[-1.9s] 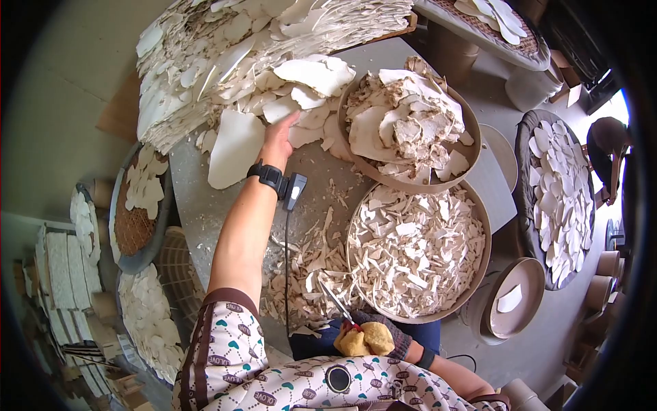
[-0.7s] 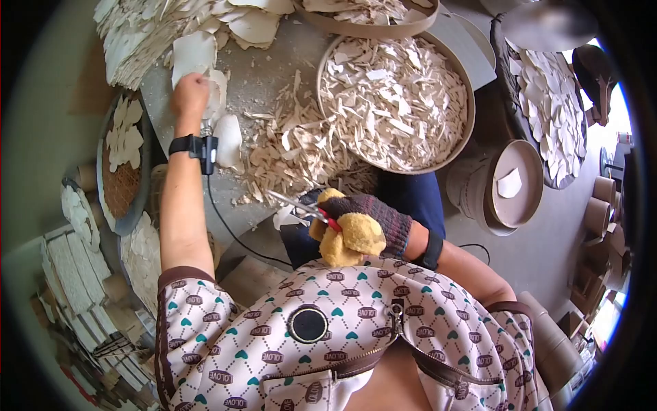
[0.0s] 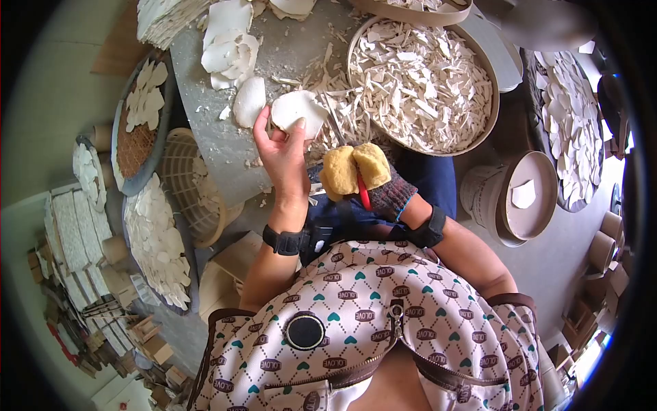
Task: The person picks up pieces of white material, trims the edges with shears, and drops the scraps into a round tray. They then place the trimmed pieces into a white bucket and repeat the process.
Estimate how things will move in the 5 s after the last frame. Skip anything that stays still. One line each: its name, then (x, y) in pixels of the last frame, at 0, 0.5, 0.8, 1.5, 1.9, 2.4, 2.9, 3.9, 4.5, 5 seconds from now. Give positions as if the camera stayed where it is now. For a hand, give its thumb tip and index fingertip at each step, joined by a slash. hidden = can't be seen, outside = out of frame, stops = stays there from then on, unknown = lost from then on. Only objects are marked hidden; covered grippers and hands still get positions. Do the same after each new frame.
shears with red, yellow-padded handles: (347, 152) (349, 164) (348, 166) (346, 170) (349, 169) (344, 174) (344, 172) (429, 188) (432, 190) (401, 197)
small rounded white slice: (299, 112) (295, 122) (302, 131) (299, 131) (302, 135) (284, 122) (290, 129) (390, 66) hidden hidden
left hand: (300, 122)/(268, 107) (302, 134)/(281, 113) (306, 144)/(289, 120) (299, 143)/(290, 121) (303, 148)/(299, 126) (286, 136)/(275, 119) (295, 139)/(288, 119) (507, 97)/(503, 52) (341, 107)/(341, 90) (262, 164)/(258, 154)
right hand: (334, 189)/(331, 171) (343, 202)/(338, 184) (340, 205)/(336, 185) (340, 206)/(334, 187) (343, 198)/(335, 185) (338, 206)/(334, 193) (338, 197)/(332, 186) (421, 206)/(417, 193) (431, 208)/(421, 202) (402, 209)/(394, 201)

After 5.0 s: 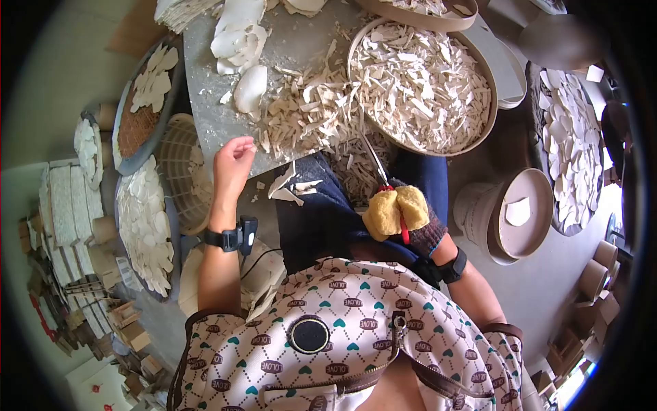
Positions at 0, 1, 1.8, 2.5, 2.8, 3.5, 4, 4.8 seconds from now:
shears with red, yellow-padded handles: (389, 191) (486, 151) (471, 136) (477, 139) (485, 146) (528, 126) (494, 212) (452, 196)
small rounded white slice: hidden (499, 120) (496, 126) (493, 131) (507, 137) (487, 161) (471, 178) (471, 178)
oval white slice: (250, 88) (250, 88) (250, 88) (250, 88) (250, 88) (250, 88) (269, 82) hidden
left hand: (253, 147)/(251, 138) (289, 203)/(289, 201) (319, 167)/(316, 168) (318, 170)/(316, 171) (310, 186)/(308, 185) (254, 135)/(258, 129) (275, 97)/(254, 85) (231, 108)/(227, 92)
right hand: (389, 203)/(381, 195) (465, 159)/(468, 154) (463, 130)/(463, 130) (468, 135)/(469, 135) (482, 143)/(481, 141) (521, 131)/(524, 130) (475, 217)/(485, 203) (445, 193)/(441, 195)

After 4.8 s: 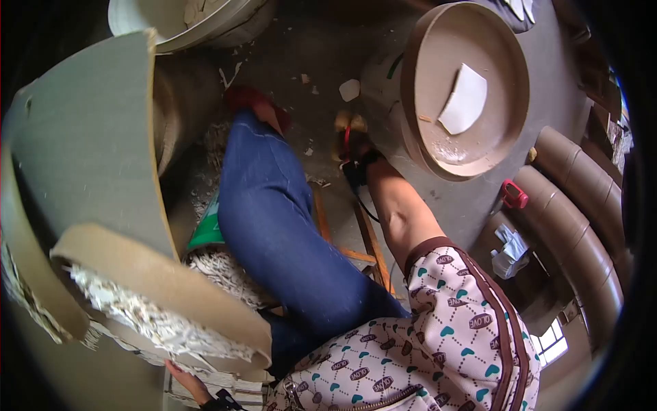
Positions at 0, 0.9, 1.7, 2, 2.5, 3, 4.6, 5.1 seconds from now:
shears with red, yellow-padded handles: (349, 122) (351, 128) (334, 120) (329, 121) (333, 114) (330, 115) hidden (282, 408)
small rounded white slice: (349, 89) (349, 89) (336, 85) (320, 78) (331, 81) (332, 80) hidden hidden
left hand: (177, 363)/(165, 355) (178, 376)/(173, 371) (180, 372)/(170, 366) (188, 374)/(172, 367) (185, 374)/(168, 367) (196, 387)/(176, 382) unknown
right hand: (337, 133)/(337, 136) (349, 131)/(356, 129) (336, 128)/(348, 126) (326, 129)/(331, 127) (327, 129)/(333, 125) (316, 128)/(312, 134) unknown

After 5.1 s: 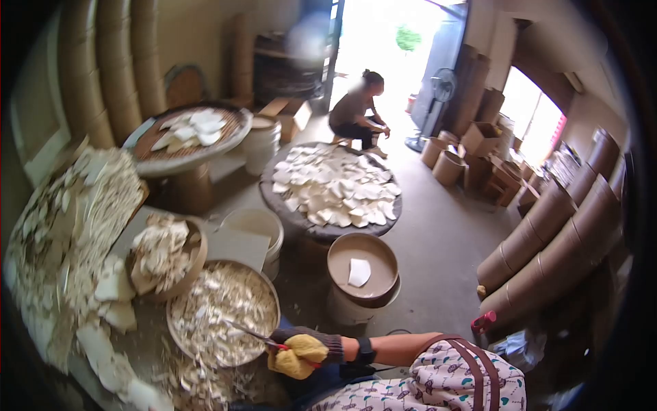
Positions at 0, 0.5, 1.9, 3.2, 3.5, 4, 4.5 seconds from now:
shears with red, yellow-padded handles: (282, 348) (220, 390) (223, 399) (218, 394) (217, 399) stops
oval white slice: (149, 397) (176, 410) (190, 407) (190, 403) (180, 403) (185, 401) (186, 400)
left hand: (152, 406)/(151, 399) outside/(166, 407) outside/(172, 408) (191, 409)/(174, 399) (178, 409)/(164, 405) (179, 405)/(167, 399) (180, 401)/(166, 395)
right hand: (274, 356)/(264, 357) (225, 396)/(224, 401) outside/(223, 409) (229, 410)/(219, 406) outside/(223, 410) (226, 409)/(220, 408) outside

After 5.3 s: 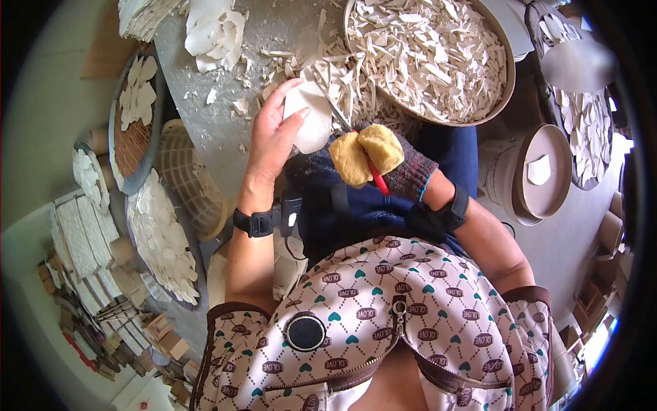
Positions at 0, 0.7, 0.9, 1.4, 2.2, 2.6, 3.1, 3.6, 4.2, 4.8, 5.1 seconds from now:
shears with red, yellow-padded handles: (355, 136) (376, 171) (392, 180) (375, 159) (331, 146) (326, 136) (367, 135) (362, 136) (364, 130) (364, 127) (369, 125)
oval white slice: (308, 117) (347, 143) hidden hidden hidden hidden hidden hidden hidden hidden hidden
small white fragment: (211, 97) (211, 97) (211, 97) (211, 97) (237, 96) (285, 108) hidden hidden hidden hidden hidden
squarish white slice: hidden hidden hidden hidden hidden hidden (182, 30) (201, 35) (279, 87) (302, 100) (308, 94)
left hand: (306, 111)/(303, 82) (361, 134)/(385, 90) (590, 176)/(610, 104) (269, 117)/(273, 105) (235, 96)/(239, 90) (287, 107)/(285, 100) (310, 38)/(311, 24) (198, 39)/(181, 42) (265, 117)/(262, 85) (284, 111)/(266, 97) (297, 103)/(273, 88)
right hand: (351, 177)/(342, 155) (362, 166)/(359, 175) (390, 185)/(388, 178) (377, 183)/(368, 170) (334, 169)/(327, 158) (330, 146)/(316, 145) (365, 125)/(346, 128) (360, 148)/(350, 140) (372, 140)/(357, 139) (355, 158)/(343, 143) (359, 162)/(354, 139)

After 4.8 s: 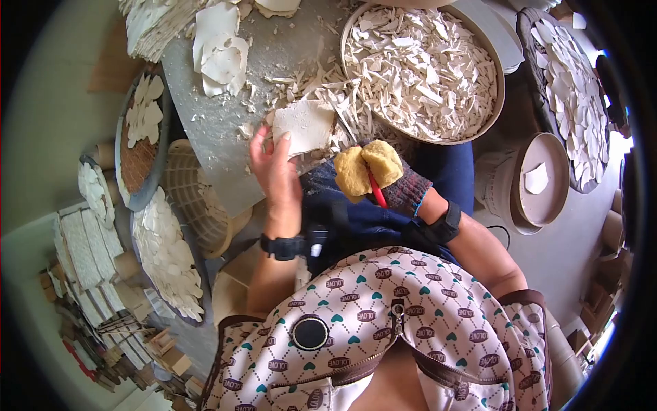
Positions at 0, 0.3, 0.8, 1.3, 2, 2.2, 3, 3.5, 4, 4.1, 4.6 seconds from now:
shears with red, yellow-padded handles: (360, 150) (365, 148) (366, 152) (360, 155) (373, 159) (365, 166) (369, 144) (372, 147) (365, 150) (360, 155) (352, 157)
squarish white slice: (303, 126) (308, 121) (313, 119) (304, 109) (292, 108) (290, 114) (321, 120) (320, 116) (311, 121) (303, 121) (289, 114)
left hand: (287, 137)/(269, 123) (299, 130)/(276, 115) (299, 124)/(279, 106) (306, 112)/(284, 104) (294, 117)/(295, 104) (296, 121)/(301, 114) (314, 133)/(294, 109) (309, 131)/(298, 108) (294, 130)/(281, 113) (286, 127)/(270, 115) (275, 114)/(259, 100)
right hand: (352, 179)/(341, 166) (356, 183)/(351, 161) (357, 177)/(351, 167) (351, 195)/(345, 176) (368, 184)/(356, 173) (362, 194)/(351, 172) (353, 181)/(347, 160) (361, 179)/(354, 164) (357, 173)/(347, 162) (353, 177)/(346, 167) (345, 181)/(337, 173)

